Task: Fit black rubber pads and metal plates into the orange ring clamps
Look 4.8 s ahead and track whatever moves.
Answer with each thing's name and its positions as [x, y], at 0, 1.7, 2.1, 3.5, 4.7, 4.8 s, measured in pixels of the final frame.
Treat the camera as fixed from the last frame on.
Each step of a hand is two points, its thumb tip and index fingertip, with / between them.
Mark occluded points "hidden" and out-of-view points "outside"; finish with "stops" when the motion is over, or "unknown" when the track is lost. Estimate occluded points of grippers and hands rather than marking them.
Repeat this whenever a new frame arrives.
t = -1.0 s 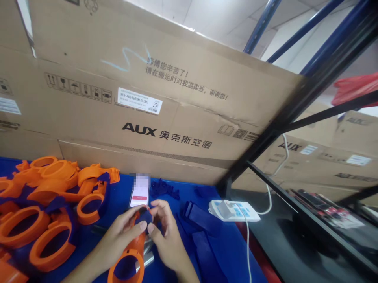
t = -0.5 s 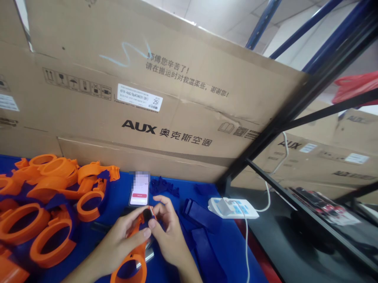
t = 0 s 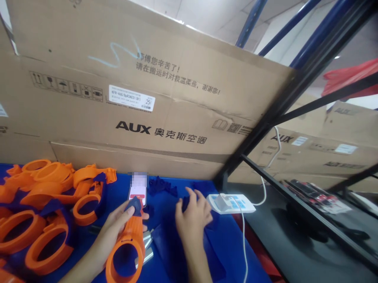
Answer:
orange ring clamp with blue fittings: [128, 245] hidden [127, 241] [128, 212] [120, 219] [121, 221]
dark blue plastic cover: [188, 204] [148, 218] [152, 216] [143, 224] [130, 233] [130, 235]
right hand: [183, 199]/[186, 190] [146, 218]/[147, 206] [148, 216]/[149, 202] [137, 233]/[144, 209] [127, 250]/[134, 223] [128, 250]/[135, 226]

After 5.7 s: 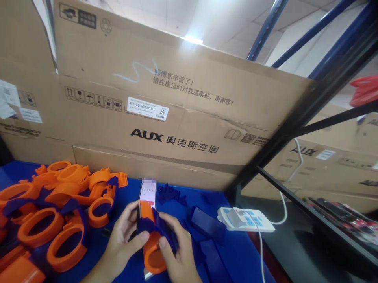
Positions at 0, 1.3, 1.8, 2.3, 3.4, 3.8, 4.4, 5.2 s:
orange ring clamp with blue fittings: [152, 240] hidden [124, 203] [125, 207] [122, 210] stops
right hand: [161, 238]/[163, 216] [182, 224]/[162, 216] [182, 226]/[161, 222] [179, 228]/[158, 228] [166, 226]/[162, 213] [169, 221]/[168, 211] [167, 212]/[164, 208] [163, 214]/[160, 207]

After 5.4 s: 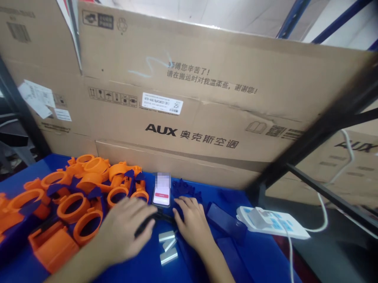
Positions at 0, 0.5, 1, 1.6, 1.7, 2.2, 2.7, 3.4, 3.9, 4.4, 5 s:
plain orange ring clamp: [122, 170] [121, 169] [117, 159] [167, 210] [173, 214] [169, 223] [147, 210] [142, 207] [146, 213] [148, 216] [148, 217]
left hand: [147, 213]/[154, 206] [120, 173]/[120, 164] [114, 162]/[116, 153] [171, 211]/[169, 199] [176, 220]/[174, 201] [172, 200]/[173, 191] [152, 186]/[151, 193] [144, 184]/[143, 188] [149, 189]/[149, 184] [151, 191]/[151, 184] [151, 191]/[151, 184]
right hand: [176, 208]/[174, 200] [176, 208]/[172, 201] [174, 208]/[170, 202] [180, 206]/[178, 189] [182, 201]/[176, 194] [179, 202]/[174, 197] [181, 210]/[178, 199] [171, 223]/[167, 218] [177, 218]/[174, 211] [178, 217]/[175, 210] [180, 218]/[177, 201]

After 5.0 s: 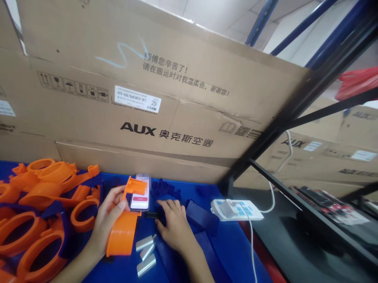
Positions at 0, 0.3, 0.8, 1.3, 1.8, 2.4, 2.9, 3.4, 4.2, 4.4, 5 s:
plain orange ring clamp: [123, 226] [125, 226] [123, 225] [115, 217] [116, 219] [115, 226] [111, 223] [113, 223] [118, 229] stops
silver metal plate: [144, 243] [144, 243] [144, 243] [144, 243] [142, 242] [141, 236] [140, 236] [140, 236] [141, 232] stops
left hand: [126, 198]/[127, 188] [128, 198]/[129, 189] [126, 194]/[128, 188] [119, 188]/[119, 189] [119, 190]/[121, 188] [121, 190]/[123, 185] [114, 186]/[116, 184] [117, 188]/[119, 182] [124, 193]/[125, 185] stops
right hand: [159, 219]/[156, 202] [160, 222]/[154, 204] [160, 218]/[154, 208] [161, 215]/[157, 206] [150, 241]/[149, 242] [149, 234]/[146, 237] [146, 229]/[142, 223] [152, 229]/[149, 225] [150, 231]/[147, 233] [153, 225]/[150, 226] [163, 218]/[157, 206]

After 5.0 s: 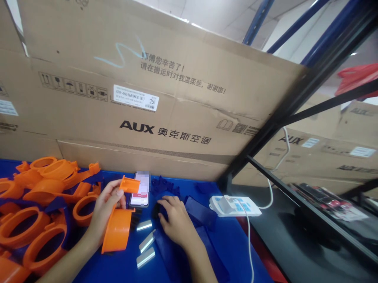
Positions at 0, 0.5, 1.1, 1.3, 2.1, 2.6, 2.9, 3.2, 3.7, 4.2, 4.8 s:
plain orange ring clamp: [118, 223] [120, 225] [121, 225] [121, 224] [125, 238] [139, 245] [138, 256] [135, 252] [136, 250] [133, 251] [128, 250]
silver metal plate: [144, 226] [144, 226] [144, 226] [144, 226] [165, 201] [166, 200] [162, 206] stops
left hand: [124, 188]/[125, 181] [127, 189]/[127, 183] [128, 190]/[128, 184] [127, 190]/[127, 184] [134, 196]/[135, 190] [142, 207]/[141, 206] [142, 217]/[140, 217] [138, 214]/[136, 213] [138, 212]/[134, 212] [137, 211]/[136, 213] [137, 209]/[135, 210]
right hand: [163, 214]/[157, 202] [156, 215]/[153, 209] [158, 214]/[153, 208] [156, 218]/[152, 211] [164, 200]/[163, 204] [164, 200]/[163, 203] [159, 208]/[160, 214] stops

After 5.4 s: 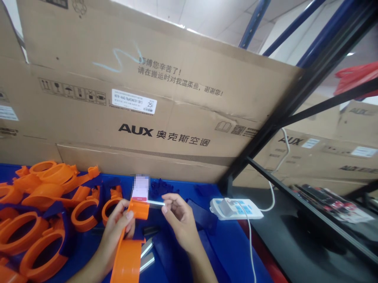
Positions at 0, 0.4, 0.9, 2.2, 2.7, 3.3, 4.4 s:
plain orange ring clamp: [128, 252] [127, 251] [129, 255] [122, 246] [123, 247] [125, 247] [128, 247]
silver metal plate: [156, 203] [154, 203] [150, 206] [133, 192] [135, 192] [136, 193] [140, 194]
black rubber pad: [150, 231] [150, 231] [150, 231] [150, 232] [149, 241] [144, 232] [163, 201]
left hand: [133, 208]/[130, 212] [135, 207]/[133, 211] [138, 210]/[138, 212] [127, 199]/[127, 201] [128, 201]/[127, 202] [130, 201]/[129, 203] [133, 203]/[135, 200]
right hand: [162, 205]/[162, 199] [163, 204]/[163, 207] [160, 207]/[161, 210] [153, 234]/[149, 229] [152, 251]/[147, 238] [146, 230]/[144, 232] [161, 206]/[160, 195]

